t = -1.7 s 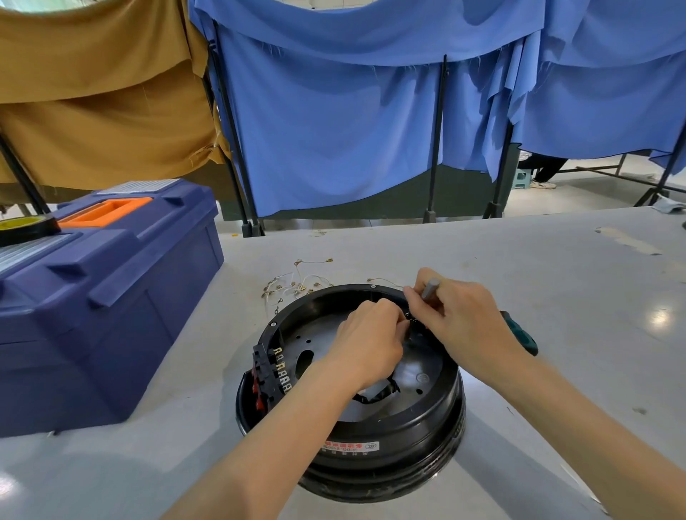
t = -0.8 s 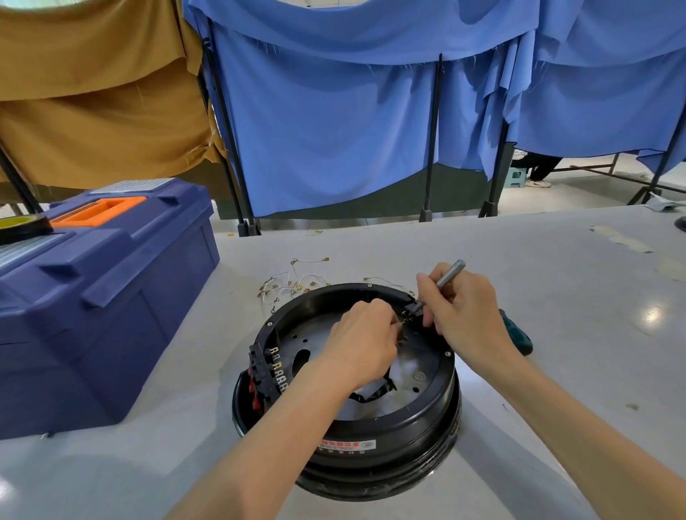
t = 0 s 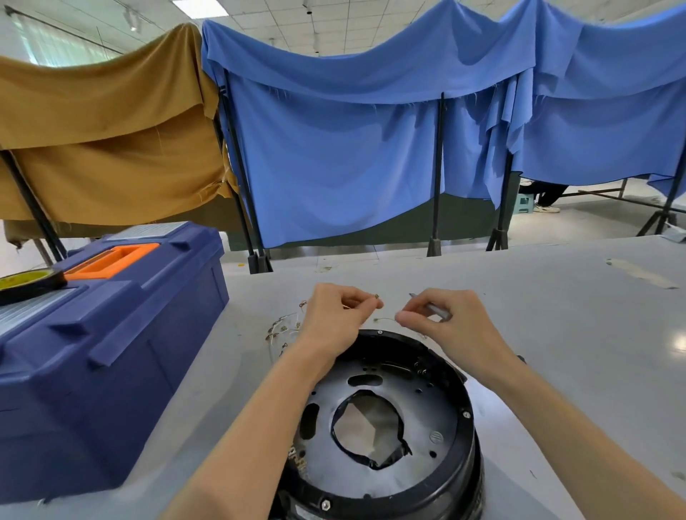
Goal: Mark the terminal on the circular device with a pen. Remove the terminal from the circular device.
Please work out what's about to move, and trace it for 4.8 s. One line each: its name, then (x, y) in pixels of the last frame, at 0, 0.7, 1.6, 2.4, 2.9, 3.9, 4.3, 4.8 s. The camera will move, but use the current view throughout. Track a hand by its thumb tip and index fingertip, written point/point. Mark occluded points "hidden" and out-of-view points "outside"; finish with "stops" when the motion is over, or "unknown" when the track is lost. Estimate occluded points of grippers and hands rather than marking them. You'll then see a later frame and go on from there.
round black appliance base: (373, 434) (368, 419) (370, 434) (354, 442) (350, 456) stops
silver pen-like tool: (434, 310) (430, 305) (453, 348) (452, 363) hidden hidden hidden hidden
short white wire with brass terminals: (384, 316) (394, 316) (413, 331) stops
black power socket: (424, 366) (424, 366) (424, 366) (424, 366) (424, 366) hidden hidden (407, 347)
left hand: (376, 298)/(382, 303) (368, 319)/(370, 325) (327, 348)/(326, 337) (306, 351)/(346, 326) (400, 338)/(390, 356) (452, 376)/(440, 395) (453, 370)/(433, 403) (426, 330)/(412, 369)
right hand: (393, 315)/(400, 318) (412, 314)/(418, 313) (410, 346)/(424, 344) (474, 394)/(450, 360) (427, 345)/(404, 344) (429, 372)/(410, 360) (432, 376)/(410, 361) (430, 364)/(411, 357)

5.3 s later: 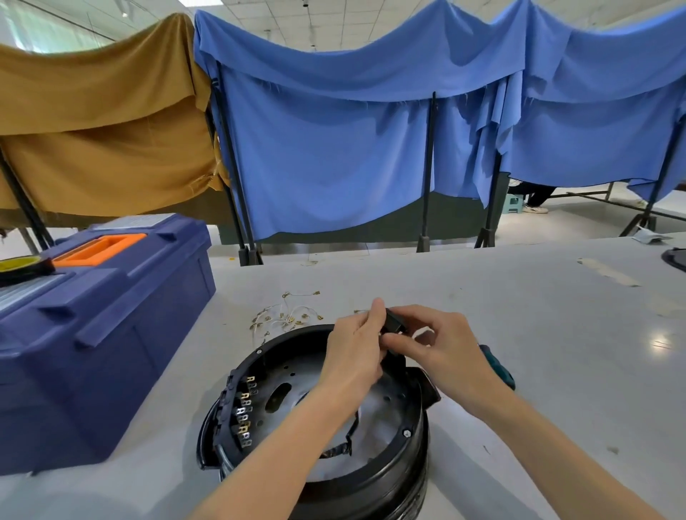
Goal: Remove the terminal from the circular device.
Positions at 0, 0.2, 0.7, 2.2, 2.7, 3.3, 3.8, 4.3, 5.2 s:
round black appliance base: (316, 427) (316, 427) (324, 411) (357, 433) (394, 448) (405, 452) (379, 439) (359, 410) (339, 399)
black power socket: (392, 324) (412, 304) (418, 324) (417, 327) stops
left hand: (379, 297)/(396, 336) (374, 280)/(381, 323) (332, 312)/(330, 338) (332, 341)/(330, 322) (329, 329)/(342, 349) (364, 366)/(358, 350) (318, 352)/(330, 325) (299, 358)/(304, 302) (329, 353)/(337, 336)
right hand: (380, 335)/(374, 316) (404, 315)/(401, 301) (415, 325)/(418, 324) (411, 329)/(422, 346) (445, 366)/(408, 346) (451, 362)/(419, 344) (417, 350)/(425, 330) (431, 349)/(421, 342) (402, 361)/(405, 332)

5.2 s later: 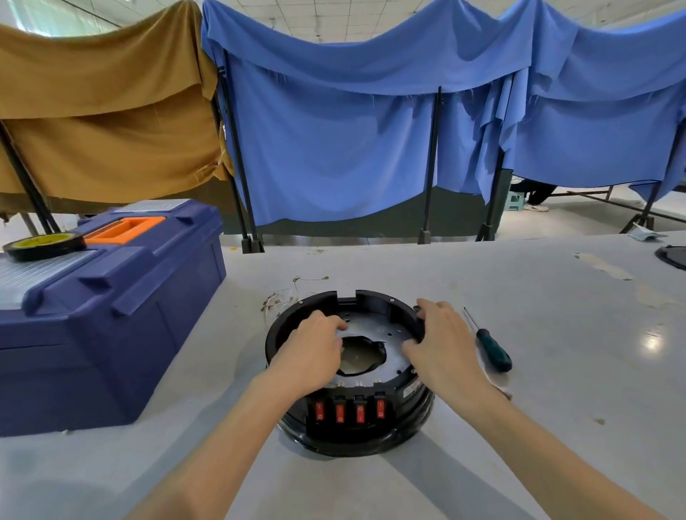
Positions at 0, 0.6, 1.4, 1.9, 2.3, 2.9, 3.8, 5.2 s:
round black appliance base: (352, 370) (349, 381) (344, 401) (343, 399) (343, 401) (343, 406) (343, 408) (346, 403)
silver pen-like tool: (502, 391) (502, 391) (502, 391) (502, 391) (502, 391) (502, 391) (502, 391) (455, 349)
red and black rocker switch: (381, 409) (381, 409) (381, 409) (381, 409) (381, 409) (381, 409) (410, 347) (411, 344)
green-handled screwdriver: (489, 343) (489, 343) (489, 343) (489, 343) (489, 343) (489, 343) (489, 343) (517, 336)
left hand: (340, 331)/(347, 317) (402, 348)/(415, 360) (402, 340)/(407, 340) (407, 338)/(403, 344) (408, 341)/(401, 348) (410, 343)/(403, 350) (398, 349)/(395, 357) (398, 344)/(401, 342)
right hand: (409, 340)/(411, 313) (413, 332)/(403, 308) (413, 305)/(398, 323) (415, 324)/(403, 327) (420, 321)/(404, 324) (422, 322)/(406, 326) (427, 325)/(409, 340) (453, 350)/(469, 361)

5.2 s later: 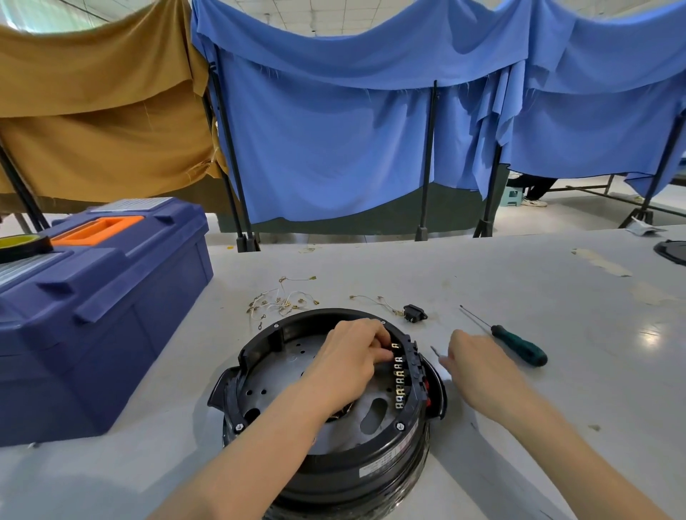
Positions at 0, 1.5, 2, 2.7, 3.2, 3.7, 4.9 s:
silver pen-like tool: (438, 355) hidden (378, 355) (384, 346) (380, 350) stops
green-handled screwdriver: (508, 338) (526, 327) stops
left hand: (385, 347)/(388, 345) (381, 341)/(380, 351) (369, 353)/(372, 355) (365, 344)/(378, 337) (359, 345)/(375, 336) (364, 342)/(378, 333) (370, 345)/(380, 345)
right hand: (443, 352)/(459, 364) (411, 323)/(391, 332) (409, 326)/(390, 331) (419, 318)/(398, 339) (417, 325)/(397, 343) (414, 328)/(416, 360) (415, 344)/(413, 349)

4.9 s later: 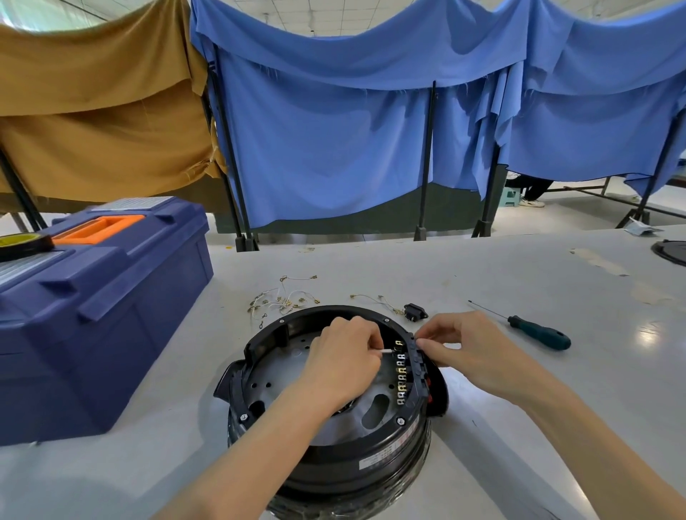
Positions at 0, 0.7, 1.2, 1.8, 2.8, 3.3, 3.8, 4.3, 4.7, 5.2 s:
round black appliance base: (330, 407) (328, 408) (326, 401) (326, 401) (326, 401) (326, 401) (322, 406) (312, 409) stops
silver pen-like tool: (384, 351) (380, 348) (377, 346) (367, 330) (388, 298) (445, 327) hidden hidden hidden hidden
red and black rocker switch: (401, 345) (407, 343) (418, 350) (432, 340) (426, 344) stops
red and black rocker switch: (402, 360) (402, 360) (402, 360) (402, 360) (402, 360) (402, 360) (394, 365) stops
left hand: (372, 344)/(382, 343) (385, 344)/(393, 339) (367, 338)/(375, 337) (358, 324)/(359, 326) (382, 313)/(384, 283) (373, 337)/(378, 330) (389, 373)/(394, 366) (386, 361)/(382, 365) (385, 363)/(379, 372) (383, 364)/(378, 372)
right hand: (417, 343)/(415, 347) (410, 354)/(402, 332) (418, 352)/(416, 350) (410, 345)/(426, 334) (388, 298)/(386, 310) (445, 329)/(461, 344) (396, 338)/(395, 342) (403, 385)/(388, 338) stops

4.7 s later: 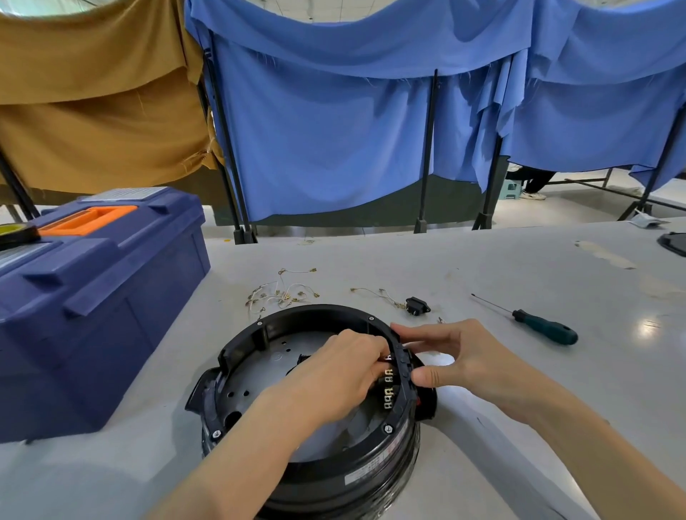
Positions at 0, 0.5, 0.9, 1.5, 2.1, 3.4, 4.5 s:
red and black rocker switch: (390, 361) (391, 362) (391, 361) (391, 363) (413, 354) (423, 327) (423, 327)
right hand: (406, 380)/(391, 332) (406, 379)/(389, 333) (404, 378)/(389, 331) (406, 381)/(389, 330) (414, 367)/(415, 364) (431, 298)/(425, 307) (398, 350)/(390, 335)

